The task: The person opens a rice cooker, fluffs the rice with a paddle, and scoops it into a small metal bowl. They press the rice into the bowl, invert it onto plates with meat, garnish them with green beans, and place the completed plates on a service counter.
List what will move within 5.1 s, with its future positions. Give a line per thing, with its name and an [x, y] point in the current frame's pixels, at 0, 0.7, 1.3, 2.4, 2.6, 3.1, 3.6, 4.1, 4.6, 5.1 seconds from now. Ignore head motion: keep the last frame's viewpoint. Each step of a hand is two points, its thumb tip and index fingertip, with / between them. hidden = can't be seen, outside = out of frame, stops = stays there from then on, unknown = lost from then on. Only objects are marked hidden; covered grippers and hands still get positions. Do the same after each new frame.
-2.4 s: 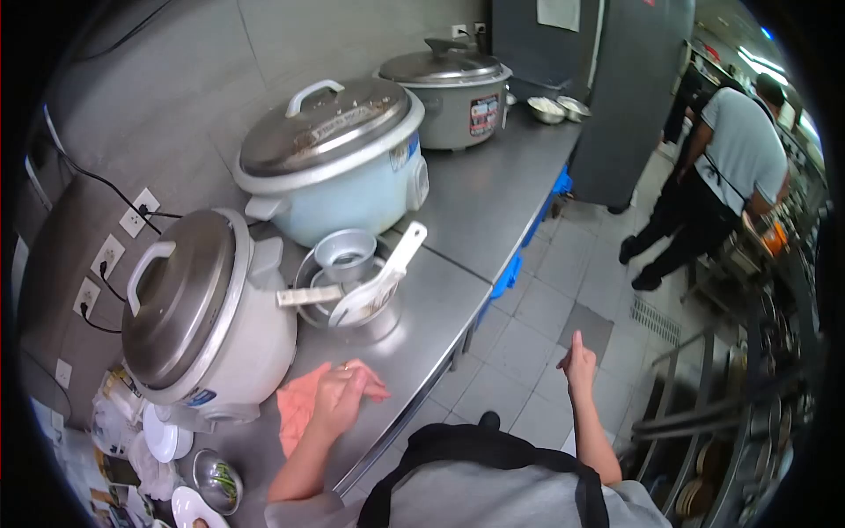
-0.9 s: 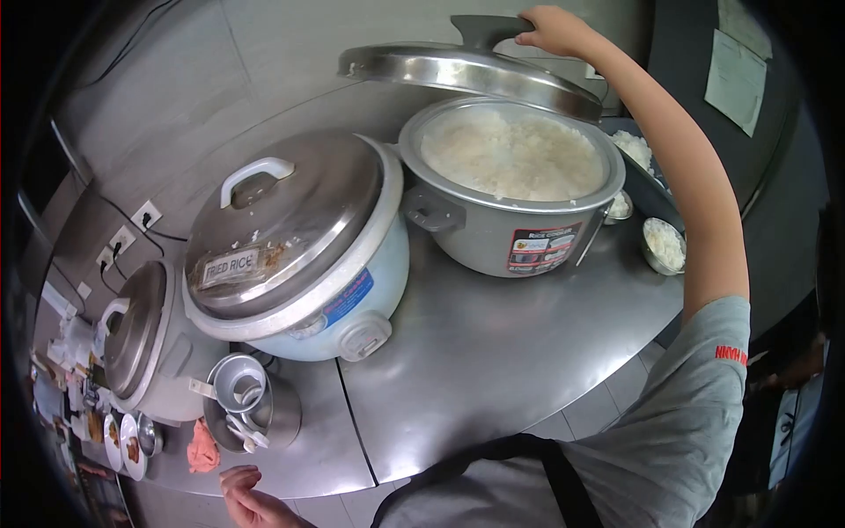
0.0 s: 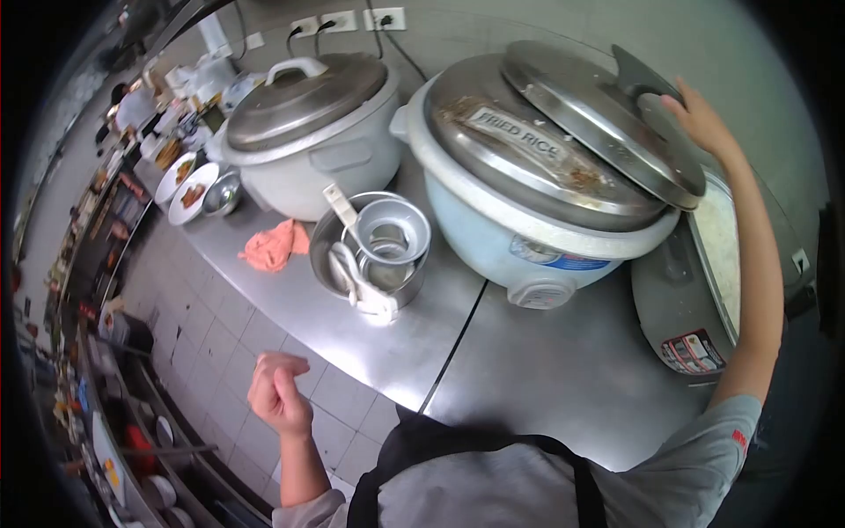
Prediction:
white slotted spatula: [366, 293] [369, 277] [415, 208] [746, 194] [743, 187] [733, 182] [751, 221] [723, 171] [723, 179] [728, 213]
left hand: [280, 359]/[296, 368] [253, 293]/[259, 309] [243, 269]/[258, 277] [682, 279]/[685, 259] stops
right hand: [667, 93]/[673, 70] [353, 292]/[363, 271] [417, 190]/[430, 154] [747, 182]/[749, 192] [740, 180]/[738, 188] [729, 181]/[728, 188] [747, 214]/[744, 220] [720, 166]/[718, 173] [714, 176]/[710, 181] [724, 224]/[726, 229]

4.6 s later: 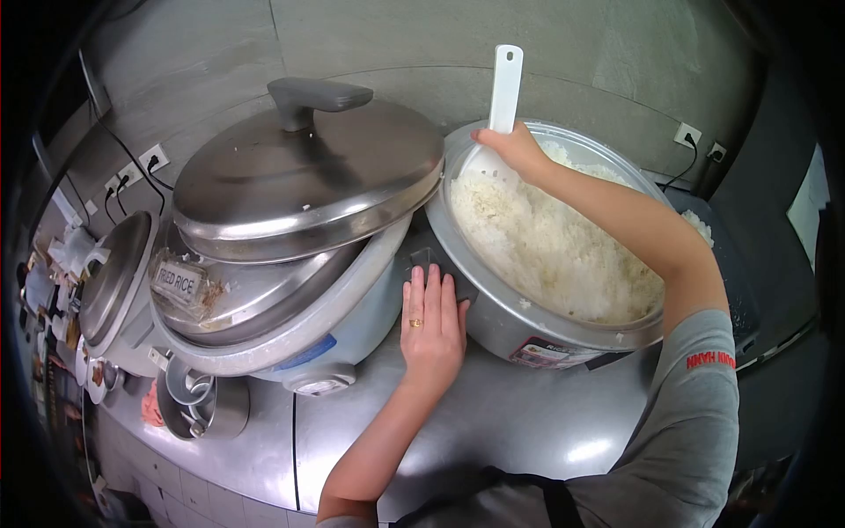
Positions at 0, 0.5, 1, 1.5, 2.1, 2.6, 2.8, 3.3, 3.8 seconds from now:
white slotted spatula: [500, 121] [516, 163] [568, 112] [523, 118] [522, 148] [546, 118] [515, 116] [487, 141] [530, 177]
right hand: [472, 129]/[476, 138] [490, 187]/[504, 189] [547, 115]/[562, 121] [505, 120]/[515, 130] [496, 165]/[501, 170] [527, 115]/[536, 126] [492, 114]/[503, 122] [461, 153]/[468, 163] [504, 211]/[516, 213]

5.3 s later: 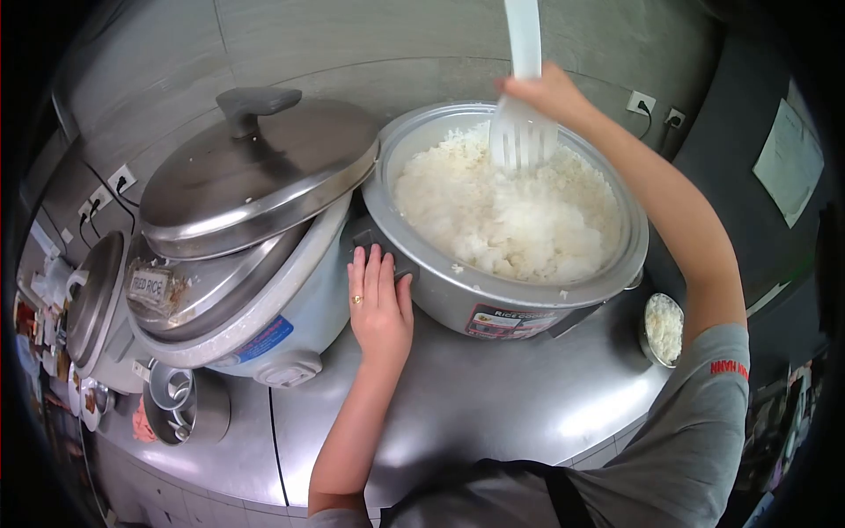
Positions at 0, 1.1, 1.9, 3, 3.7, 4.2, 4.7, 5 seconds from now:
white slotted spatula: [526, 82] [515, 126] [562, 114] [571, 86] [569, 117] [545, 134] [553, 129] [544, 166]
right hand: [495, 82]/[511, 90] [495, 135]/[507, 137] [531, 161]/[539, 153] [549, 82]/[560, 89] [555, 119]/[572, 125] [532, 142]/[551, 146] [526, 148]/[539, 146] [536, 197]/[544, 186]

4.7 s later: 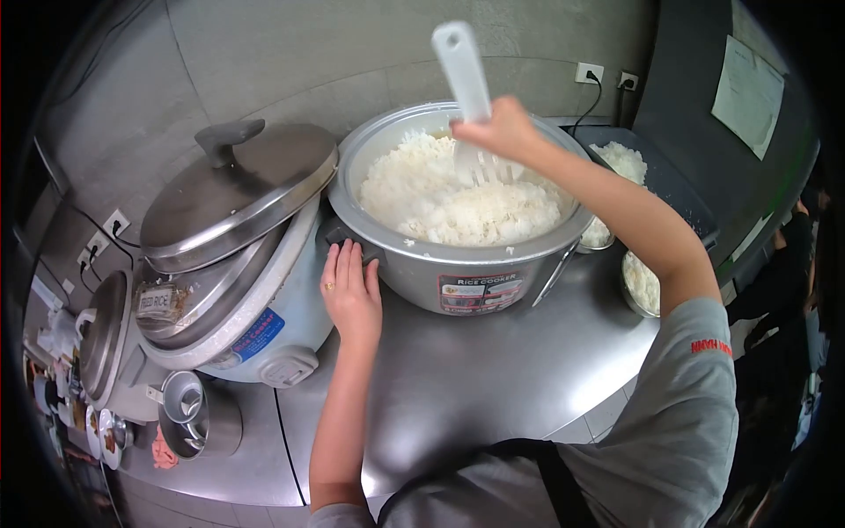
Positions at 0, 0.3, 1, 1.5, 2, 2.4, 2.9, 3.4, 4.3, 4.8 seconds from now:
white slotted spatula: [474, 108] [472, 142] [595, 107] [175, 430] [152, 416] [151, 409] [194, 427] stops
white ribbed rice paddle: hidden hidden [192, 445] [192, 445] [192, 445] [192, 445] [192, 447] [205, 417] [209, 388] [199, 399]
small round metal bowl: [184, 396] [184, 396] [184, 396] [184, 396] [184, 396] [184, 396] [184, 396] [184, 396] [165, 465] [189, 498]
left hand: [371, 258]/[356, 243] [370, 258]/[356, 243] [355, 414]/[350, 420] [257, 500]/[252, 494] [203, 518]/[202, 515] [203, 504]/[201, 501] [195, 503]/[192, 499] [155, 437]/[149, 428] [173, 491]/[167, 482] [205, 480]/[207, 472]
right hand: [450, 129]/[469, 126] [467, 168]/[479, 159] [602, 84]/[600, 76] [154, 460]/[152, 437] [146, 437]/[142, 422] [144, 428]/[145, 414] [197, 451]/[195, 444] [229, 428]/[219, 413] [235, 425]/[238, 418] [219, 416]/[222, 406]

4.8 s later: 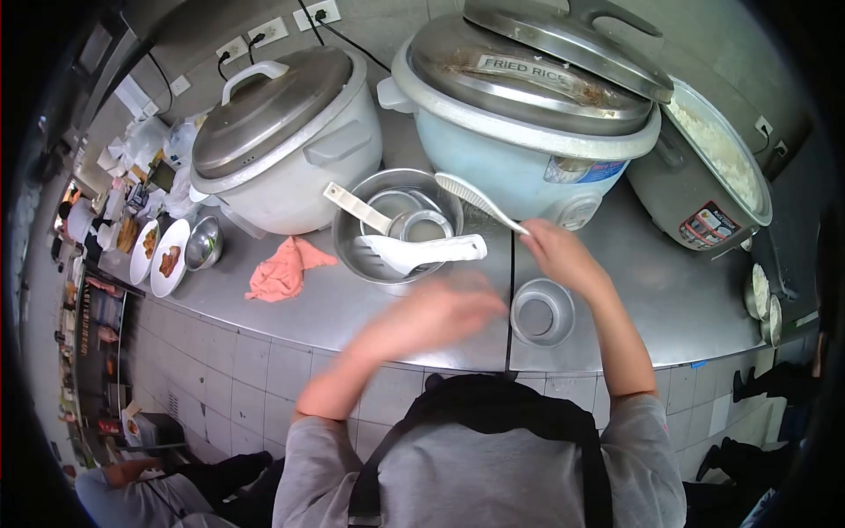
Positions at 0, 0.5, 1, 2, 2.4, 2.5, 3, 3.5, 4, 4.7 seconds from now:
white ribbed rice paddle: [481, 203] [544, 204] [578, 229] [572, 269] [709, 216] [765, 184] [739, 169] [747, 181] [763, 113] [719, 155]
small round metal bowl: [543, 313] [543, 313] [543, 313] [574, 319] [665, 294] [669, 271] [708, 213] [751, 143] [754, 134] [724, 107]
left hand: [480, 308]/[490, 296] [396, 174]/[399, 168] [384, 200]/[382, 199] [548, 299]/[537, 295] [631, 270]/[660, 270] [637, 251]/[664, 254] [686, 198]/[679, 181] [751, 112]/[734, 112] [756, 114]/[742, 111] [717, 84]/[713, 88]
right hand: [530, 227]/[528, 219] [575, 262]/[574, 256] [594, 291]/[593, 286] [579, 303]/[576, 302] [728, 255]/[720, 249] [772, 222]/[765, 215] [754, 174]/[744, 162] [754, 184]/[742, 178] [764, 124]/[756, 115] [735, 160]/[725, 149]

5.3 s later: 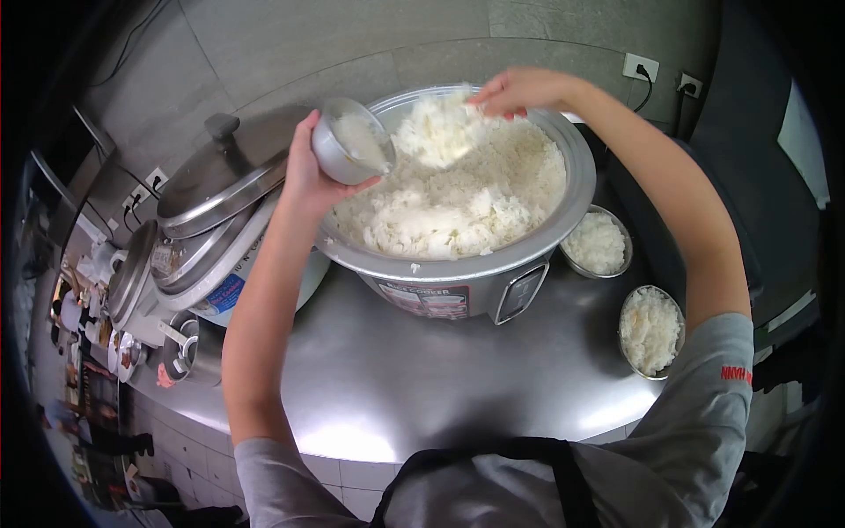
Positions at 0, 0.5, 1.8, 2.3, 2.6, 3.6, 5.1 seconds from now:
white ribbed rice paddle: [452, 132] [408, 87] [473, 135] [412, 105] [413, 52] [416, 84] [393, 85]
small round metal bowl: [353, 141] [373, 113] [332, 144] [381, 125] [373, 131] [354, 142] [297, 191]
left hand: [316, 108]/[353, 117] [329, 95]/[371, 86] [291, 116]/[334, 114] [342, 108]/[388, 102] [335, 105]/[380, 104] [312, 132]/[365, 112] [246, 197]/[296, 157]
right hand: [486, 112]/[473, 109] [443, 77]/[428, 68] [501, 117]/[486, 118] [427, 126]/[418, 113] [457, 64]/[448, 54] [446, 124]/[434, 101] [477, 150]/[455, 77]

